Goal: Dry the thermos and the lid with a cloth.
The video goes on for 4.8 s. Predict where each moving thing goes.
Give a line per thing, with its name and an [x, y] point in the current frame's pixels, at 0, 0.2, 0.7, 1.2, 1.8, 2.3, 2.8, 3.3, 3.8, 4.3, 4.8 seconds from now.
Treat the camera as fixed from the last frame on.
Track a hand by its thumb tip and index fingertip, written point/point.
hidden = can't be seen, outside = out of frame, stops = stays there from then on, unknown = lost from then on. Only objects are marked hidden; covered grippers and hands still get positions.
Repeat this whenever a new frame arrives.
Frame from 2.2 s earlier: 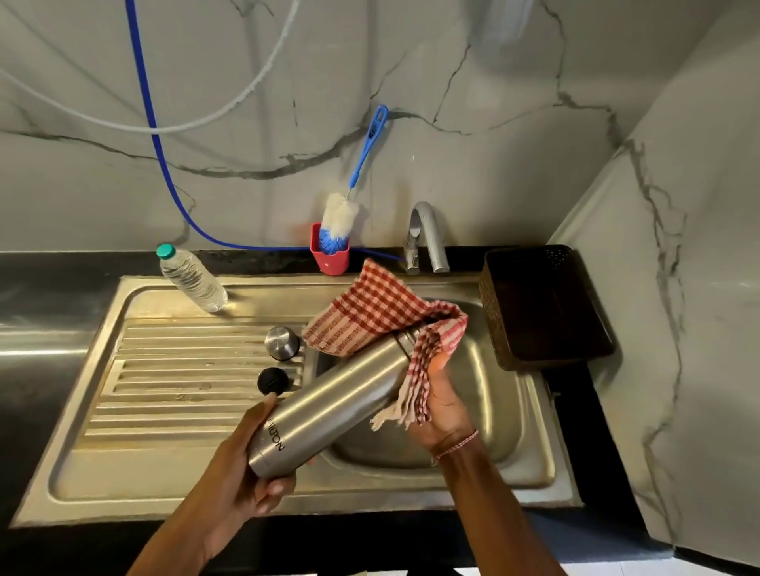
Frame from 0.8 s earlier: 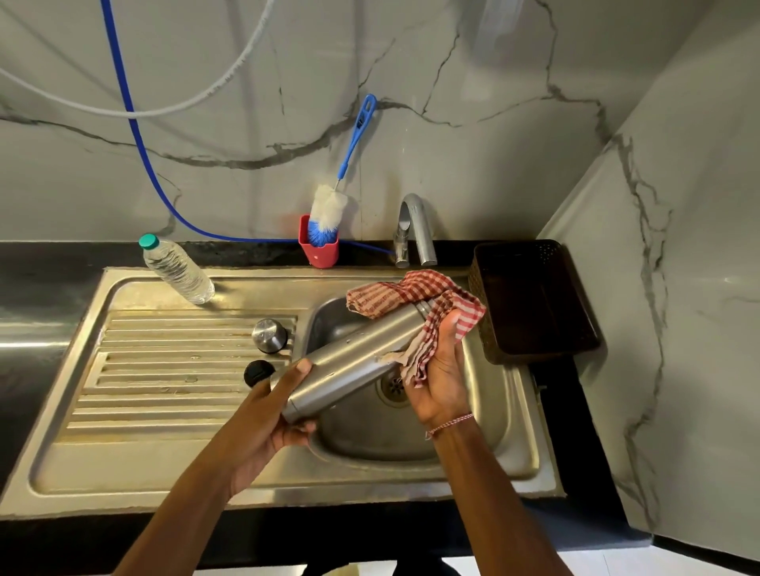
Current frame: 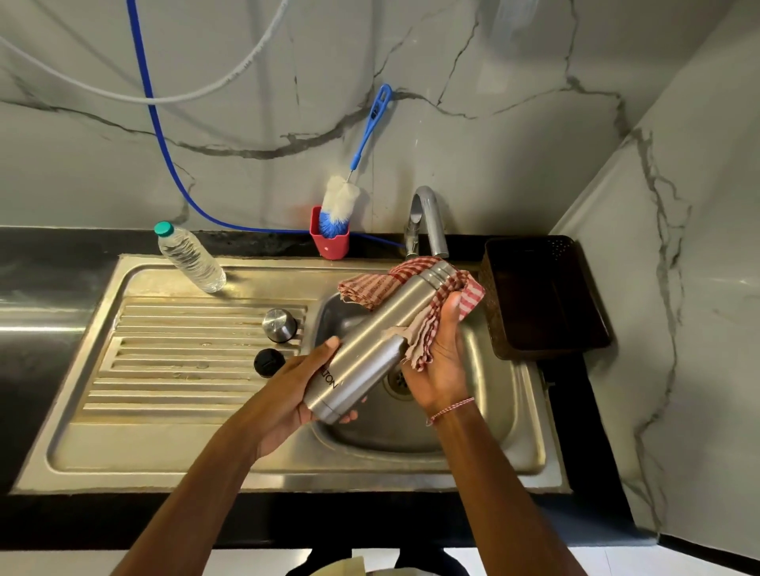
stainless steel thermos bottle: [380, 341] [383, 343] [387, 333] [395, 328] [409, 324] [411, 324] [417, 320] [394, 336] [363, 359] [367, 356] [350, 382]
red and white checkered cloth: [430, 311] [421, 323] [416, 332] [419, 330] [408, 340] [405, 341] [399, 344] [354, 354] [377, 387] [328, 378] [311, 425]
left hand: [338, 344]/[358, 356] [343, 340]/[357, 363] [334, 341]/[346, 348] [315, 341]/[336, 332] [333, 347]/[344, 330] [370, 377]/[332, 319] [367, 390]/[348, 335] [297, 301]/[356, 339] [336, 292]/[318, 344] [322, 319]/[303, 345] [358, 275]/[388, 277]
right hand: [444, 294]/[417, 284] [436, 308]/[410, 293] [430, 312]/[412, 297] [429, 310]/[415, 294] [415, 322]/[406, 310] [412, 324]/[398, 315] [405, 329]/[393, 321] [406, 369]/[374, 348] [359, 382]/[355, 372] [366, 386]/[363, 371] [374, 411]/[337, 398]

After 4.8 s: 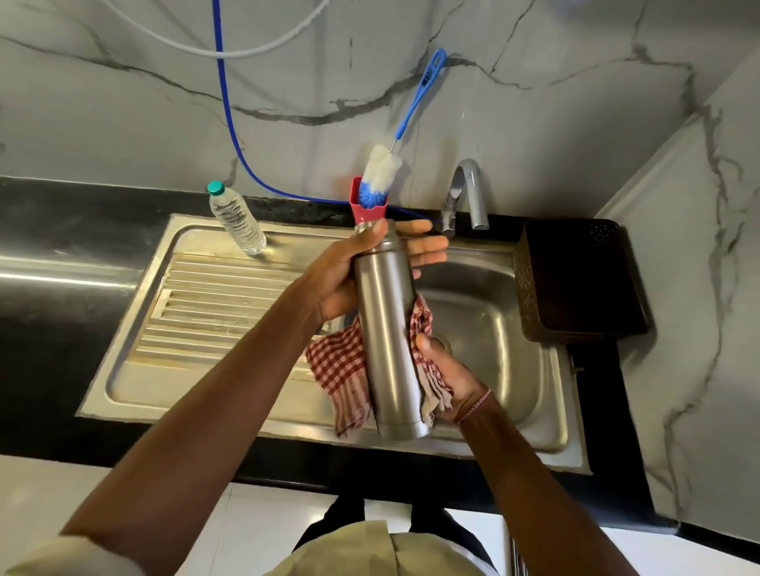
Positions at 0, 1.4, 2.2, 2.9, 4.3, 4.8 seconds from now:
stainless steel thermos bottle: [389, 333] [385, 280] [400, 265] [405, 265] [395, 255] [397, 321]
red and white checkered cloth: [351, 367] [388, 355] [420, 322] [434, 323] [440, 316] [416, 287]
left hand: [405, 230]/[431, 239] [388, 194]/[386, 201] [422, 191]/[405, 199] [427, 227]/[416, 217] [405, 175]/[391, 192] [444, 223]/[432, 236]
right hand: [413, 357]/[375, 349] [415, 344]/[398, 327] [444, 293]/[412, 305] [451, 286]/[429, 306] [446, 307]/[413, 326] [394, 276]/[404, 251]

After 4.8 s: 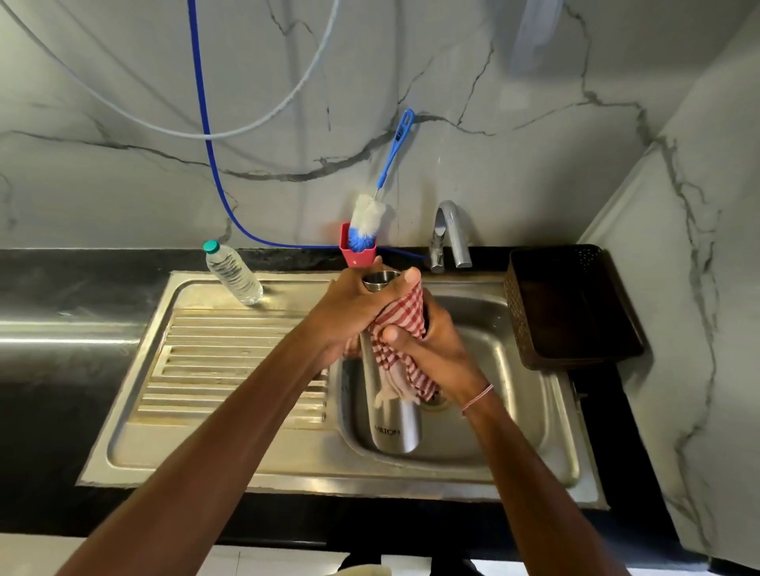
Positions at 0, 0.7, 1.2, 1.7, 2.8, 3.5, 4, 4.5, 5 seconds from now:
stainless steel thermos bottle: [386, 368] [390, 388] [390, 353] [373, 340] [340, 322] [220, 301] [223, 327] stops
red and white checkered cloth: [401, 333] [392, 361] [392, 329] [414, 409] [386, 382] [333, 349] [340, 355] [338, 352] [335, 349]
left hand: [420, 272]/[414, 281] [394, 277]/[405, 301] [387, 257]/[374, 298] [370, 238]/[374, 269] [320, 247]/[319, 250] [200, 241]/[189, 243] [206, 283]/[197, 288] [213, 281]/[205, 285] [160, 293]/[151, 295]
right hand: [378, 326]/[389, 297] [375, 365]/[366, 335] [359, 340]/[404, 322] [399, 420]/[393, 381] [358, 401]/[374, 344] [327, 328]/[331, 336] [337, 335]/[342, 343] [335, 332]/[341, 342] [333, 329]/[336, 334]

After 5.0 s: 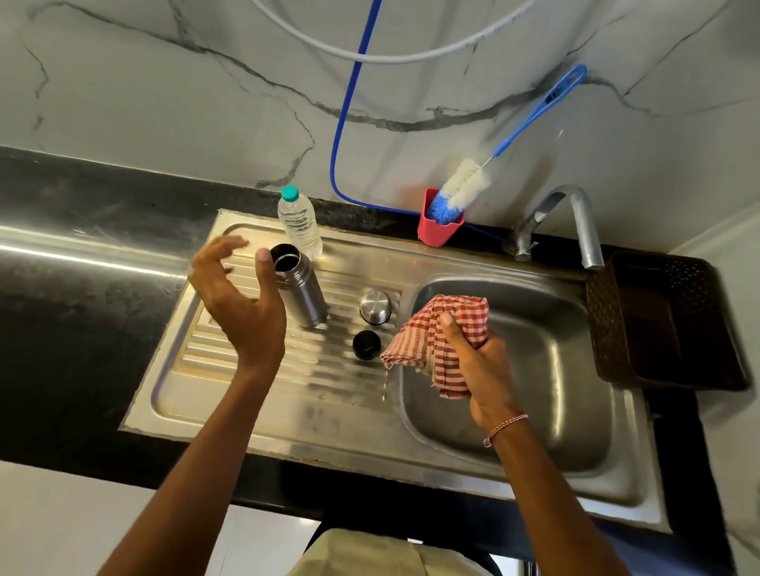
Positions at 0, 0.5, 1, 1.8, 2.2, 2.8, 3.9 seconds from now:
red and white checkered cloth: [439, 340] [474, 364] [540, 368] [576, 361] [564, 403] [568, 389] [579, 383]
black thermos stopper: [367, 346] [368, 342] [477, 356] [531, 348] [532, 372] [547, 363] [550, 338]
left hand: [261, 248]/[244, 247] [378, 355]/[366, 327] [483, 348]/[479, 335] [529, 346]/[540, 350] [547, 377]/[556, 350] [530, 366]/[536, 352] [564, 360]/[543, 323]
right hand: [443, 319]/[438, 322] [484, 341]/[473, 346] [575, 356]/[526, 347] [559, 401]/[562, 339] [586, 336]/[544, 365] [572, 387]/[561, 335] [641, 359]/[560, 348]

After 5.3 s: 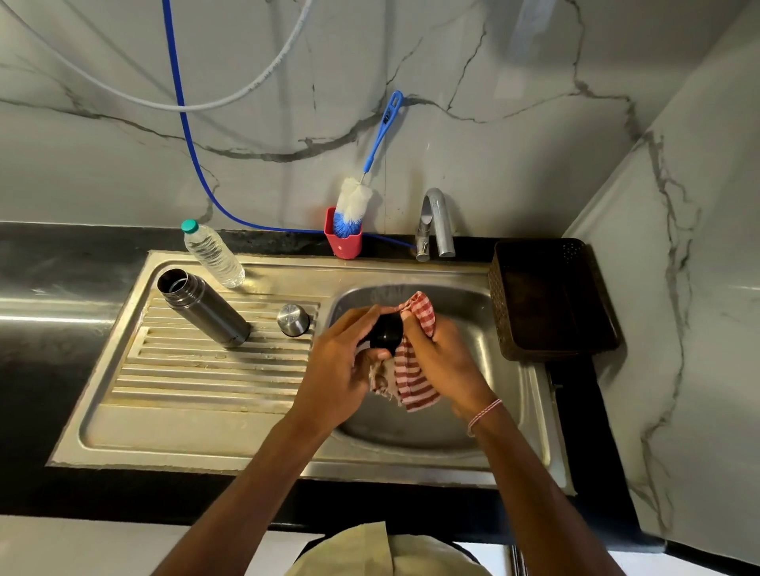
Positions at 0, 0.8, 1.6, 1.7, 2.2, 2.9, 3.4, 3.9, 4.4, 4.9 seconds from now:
red and white checkered cloth: [407, 360] [403, 331] [417, 344] [417, 346] [421, 333] [385, 329] [371, 356] [334, 364] [330, 360] [341, 360]
black thermos stopper: [386, 331] [373, 319] [379, 328] [381, 329] [358, 328] [361, 329] [343, 351] [245, 357] [254, 358] [270, 354]
left hand: [389, 341]/[387, 305] [367, 321]/[372, 302] [369, 328]/[379, 305] [373, 331]/[382, 306] [347, 317]/[354, 296] [364, 340]/[360, 307] [337, 366]/[329, 332] [267, 374]/[251, 349] [274, 373]/[253, 338] [291, 374]/[267, 334]
right hand: [407, 311]/[394, 326] [397, 329]/[399, 304] [405, 330]/[407, 305] [409, 322]/[408, 307] [439, 314]/[425, 306] [379, 322]/[371, 296] [358, 317]/[350, 330] [340, 340]/[326, 350] [339, 333]/[328, 341] [351, 332]/[342, 341]

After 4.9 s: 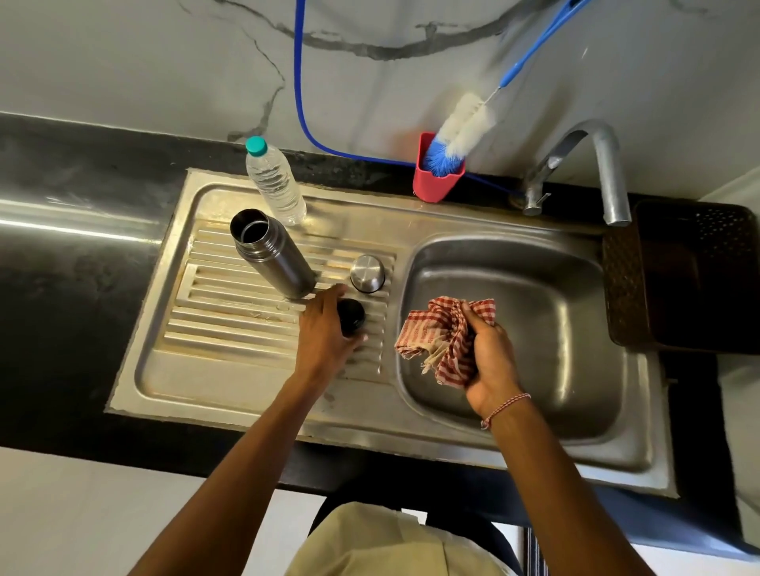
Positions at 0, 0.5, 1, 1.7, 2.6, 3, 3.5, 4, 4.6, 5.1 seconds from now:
red and white checkered cloth: [444, 337] [464, 340] [503, 354] [579, 356] [566, 348] [583, 364] [545, 318] [579, 334] [586, 304] [578, 312]
steel thermos cup lid: [368, 273] [375, 276] [416, 265] [531, 329] [548, 338] [554, 347] [523, 330] [561, 298] [550, 303] [548, 317]
left hand: [368, 339]/[342, 290] [385, 300]/[375, 245] [434, 274]/[431, 253] [522, 312]/[526, 332] [558, 335]/[580, 344] [550, 350]/[571, 345] [536, 302]/[563, 318] [549, 306]/[559, 294] [541, 291]/[567, 302] [540, 305]/[571, 319]
right hand: [461, 307]/[444, 314] [486, 310]/[464, 317] [527, 322]/[504, 328] [601, 325]/[563, 322] [585, 305]/[560, 322] [588, 309]/[561, 327] [538, 328]/[541, 295] [582, 270]/[557, 290] [580, 306]/[588, 263] [599, 267]/[593, 282]

